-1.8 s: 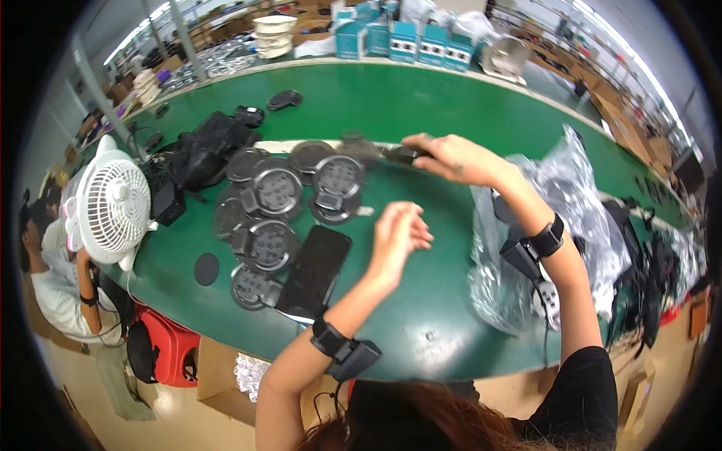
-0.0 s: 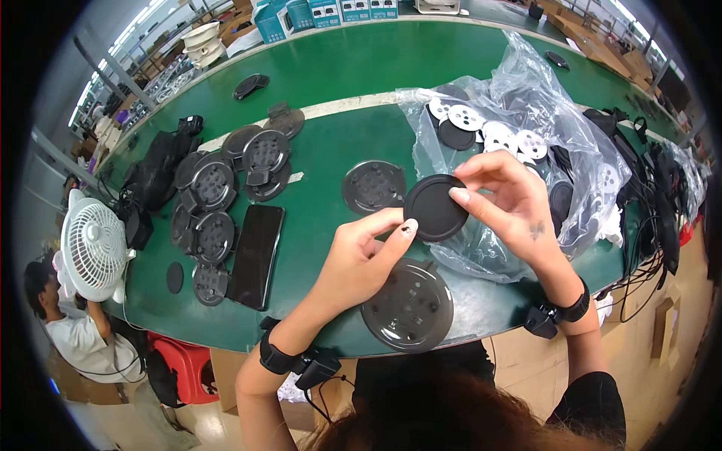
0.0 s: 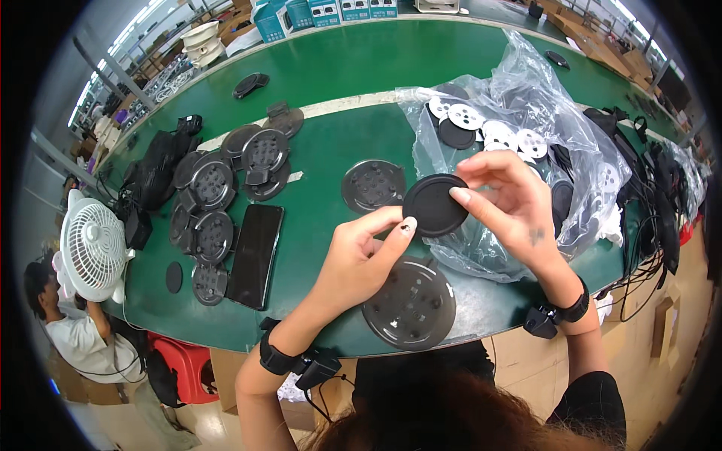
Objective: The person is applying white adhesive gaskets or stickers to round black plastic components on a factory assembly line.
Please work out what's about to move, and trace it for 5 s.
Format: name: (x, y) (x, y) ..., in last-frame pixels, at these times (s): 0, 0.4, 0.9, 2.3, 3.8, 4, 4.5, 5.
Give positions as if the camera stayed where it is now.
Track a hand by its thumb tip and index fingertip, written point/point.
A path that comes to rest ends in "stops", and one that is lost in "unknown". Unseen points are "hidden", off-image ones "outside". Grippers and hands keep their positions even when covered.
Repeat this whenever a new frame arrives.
round dark plastic base with tab: (408, 304) (416, 298) (417, 295) (418, 296) (398, 304) (395, 302) (397, 288) (394, 202)
round black adhesive pad: (435, 205) (422, 197) (421, 201) (420, 207) (453, 251) (447, 260) (442, 242) (470, 190)
white perforated backing paper: hidden (422, 196) (420, 200) (420, 205) (396, 186) stops
left hand: (408, 227)/(419, 216) (399, 224)/(414, 222) (401, 224)/(409, 228) (413, 237)/(417, 232) (410, 249)/(414, 239) (406, 247)/(413, 236) (398, 231)/(405, 215) (353, 201)/(362, 167)
right hand: (463, 193)/(464, 167) (450, 234)/(446, 221) (445, 235)/(441, 215) (444, 240)/(443, 228) (472, 206)/(436, 244) (477, 225)/(435, 249) (466, 244)/(433, 231) (495, 181)/(461, 159)

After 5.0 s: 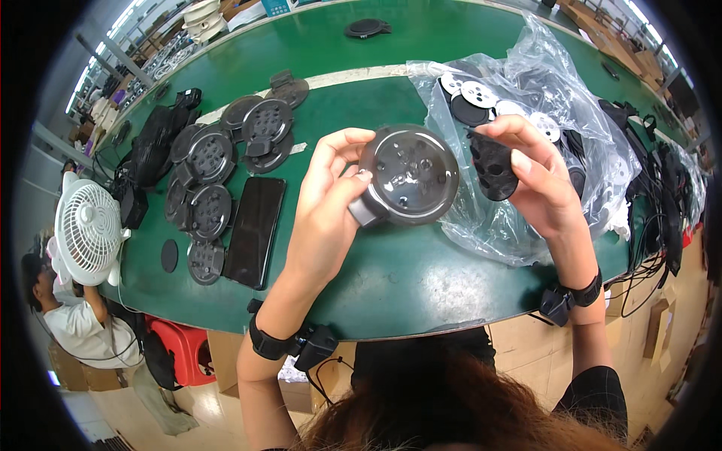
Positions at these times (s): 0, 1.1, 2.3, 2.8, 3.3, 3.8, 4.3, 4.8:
round dark plastic base with tab: (408, 175) (437, 185) (434, 187) (447, 167) (409, 161) (334, 129) stops
round dark plastic base with tab: (385, 157) (385, 157) (385, 157) (385, 157) (383, 160) (381, 162) (390, 198) (424, 161)
round black adhesive pad: (492, 166) (465, 170) (452, 177) (451, 168) (408, 164) (335, 127) stops
left hand: (363, 172)/(374, 136) (422, 220)/(406, 186) (421, 210)/(395, 191) (399, 191)/(379, 171) (387, 162)/(374, 135) (331, 139)/(293, 107) (381, 202)/(379, 191) (394, 182)/(379, 126)
right hand: (518, 158)/(480, 133) (479, 163)/(468, 140) (465, 175)/(462, 155) (454, 201)/(484, 114) (466, 150)/(451, 159) (420, 176)/(423, 163) (460, 147)/(451, 120) (530, 158)/(538, 139)

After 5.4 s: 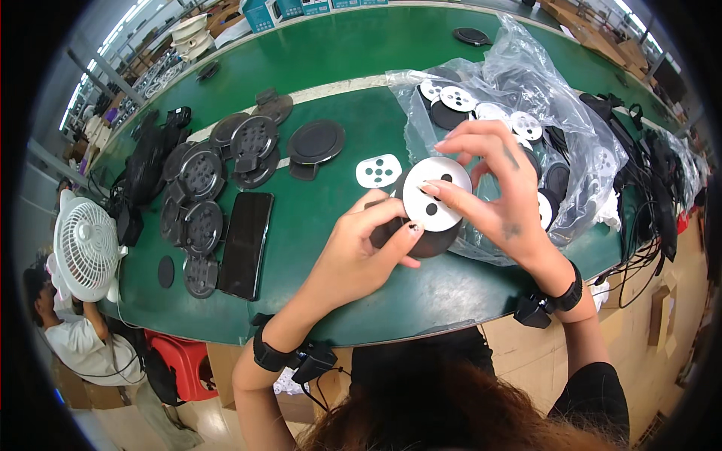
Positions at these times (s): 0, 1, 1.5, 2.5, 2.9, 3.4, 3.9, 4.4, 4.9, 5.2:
round dark plastic base with tab: (424, 231) (402, 195) (401, 196) (405, 189) (412, 180) (446, 260) (442, 252) (448, 298) (433, 243) (420, 201)
round black adhesive pad: (437, 194) (410, 189) (411, 191) (410, 188) (409, 186) (445, 229) (423, 195) (428, 207) (455, 167) (453, 186)
white perforated backing paper: (437, 194) (413, 189) (414, 191) (412, 188) (410, 186) (438, 118) (379, 168) stops
left hand: (421, 231)/(428, 216) (413, 233)/(418, 205) (414, 233)/(418, 206) (413, 240)/(417, 211) (408, 227)/(412, 217) (403, 228)/(427, 245) (387, 203)/(415, 238) (416, 228)/(421, 276) (398, 208)/(408, 235) (387, 207)/(386, 173)
right hand: (439, 186)/(446, 155) (429, 224)/(428, 199) (431, 226)/(428, 201) (430, 231)/(432, 214) (434, 222)/(436, 208) (472, 124)/(465, 102) (463, 189)/(462, 174) (441, 252)/(416, 169) (474, 154)/(471, 143) (467, 161)/(476, 147)

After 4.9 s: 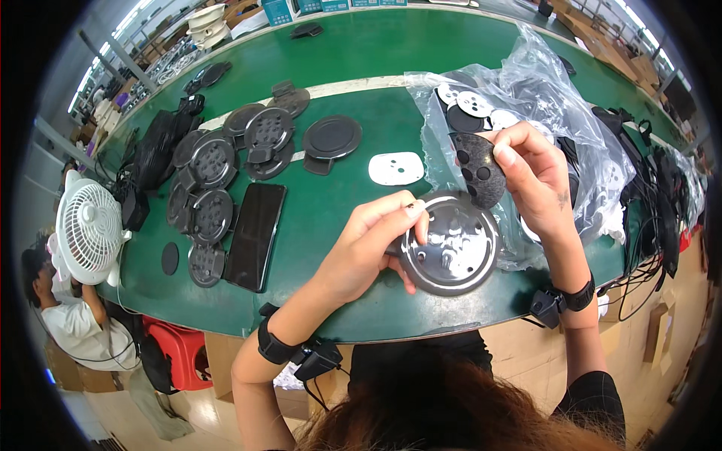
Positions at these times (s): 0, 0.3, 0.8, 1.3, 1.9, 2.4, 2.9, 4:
round dark plastic base with tab: (333, 138) (333, 138) (333, 138) (333, 138) (333, 138) (333, 138) (333, 138) (343, 87)
round dark plastic base with tab: (448, 244) (438, 202) (440, 197) (437, 191) (382, 157) (322, 133) (385, 188) (341, 81)
round black adhesive pad: (478, 169) (477, 189) (464, 190) (451, 183) (381, 156) (322, 129) (384, 190) (341, 79)
left hand: (416, 207)/(423, 235) (406, 205)/(405, 172) (426, 221)/(415, 162) (424, 220)/(412, 161) (367, 163)/(347, 137) (313, 138)/(307, 130) (358, 175)/(357, 137) (355, 174)/(323, 135)
right hand: (493, 159)/(490, 148) (485, 165)/(494, 153) (476, 174)/(488, 164) (457, 195)/(473, 170) outside unknown

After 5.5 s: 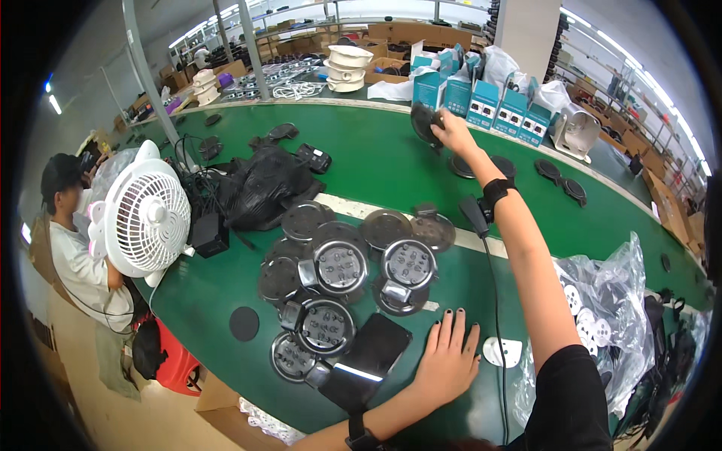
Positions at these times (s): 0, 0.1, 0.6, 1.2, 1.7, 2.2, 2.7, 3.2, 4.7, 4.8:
round dark plastic base with tab: (425, 122) (432, 116) (488, 273) (528, 351) (522, 383) (509, 405) (503, 409) (500, 412) (503, 413) (508, 420)
round dark plastic base with tab: (428, 131) (430, 132) (465, 285) (481, 305) (498, 327) stops
round black adhesive pad: hidden hidden hidden (587, 370) (593, 360) (542, 394) (530, 385) (525, 382) (532, 387) (533, 394)
white perforated backing paper: hidden hidden hidden hidden hidden (534, 378) (521, 372) (516, 370) (565, 351) (585, 326)
left hand: (477, 357)/(476, 325) (475, 356)/(475, 324) (484, 342)/(487, 329) (496, 356)/(509, 338) (498, 367)/(513, 362) (514, 396)/(515, 391) (513, 399)/(510, 393) (513, 393)/(505, 395) (510, 403)/(503, 402) (511, 406)/(504, 409)
right hand: (433, 129)/(437, 116) (437, 119)/(445, 112) (498, 253)/(495, 259) (577, 337)/(585, 332) (591, 364)/(599, 347) (549, 408)/(556, 407) (530, 409)/(538, 403) (519, 404)/(533, 399) (586, 361)/(587, 352) (594, 347)/(593, 336)

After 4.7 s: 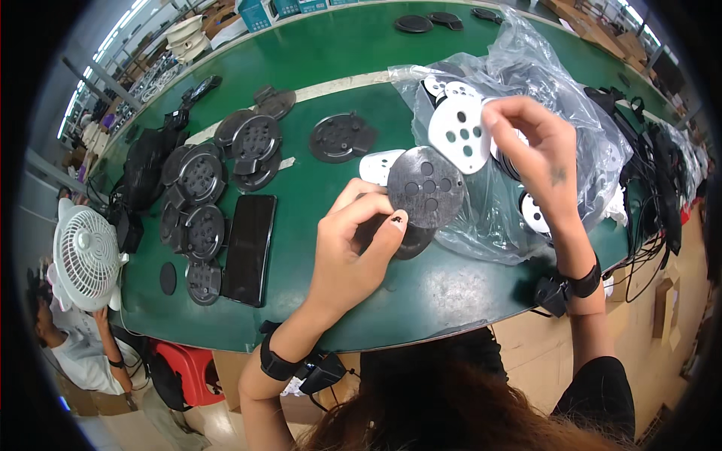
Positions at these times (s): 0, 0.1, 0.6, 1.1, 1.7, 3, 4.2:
round dark plastic base with tab: (406, 237) (418, 244) (457, 258) (460, 275) (413, 192) (416, 195) (416, 177)
round black adhesive pad: (426, 187) (431, 196) (431, 188) (439, 198) (478, 158) (442, 184) (425, 176)
white perforated backing paper: (460, 133) (470, 94) (407, 131) stops
left hand: (403, 219)/(398, 223) (404, 221)/(404, 231) (401, 214)/(435, 212) (418, 230)/(442, 237) (370, 201)/(363, 149) (411, 224)/(404, 194) (399, 206)/(393, 169)
right hand: (489, 125)/(486, 116) (492, 106)/(487, 98) (448, 262)/(426, 141) (452, 256)/(429, 143) (501, 161)/(464, 116) (458, 170)/(448, 156) (430, 210)/(444, 136)

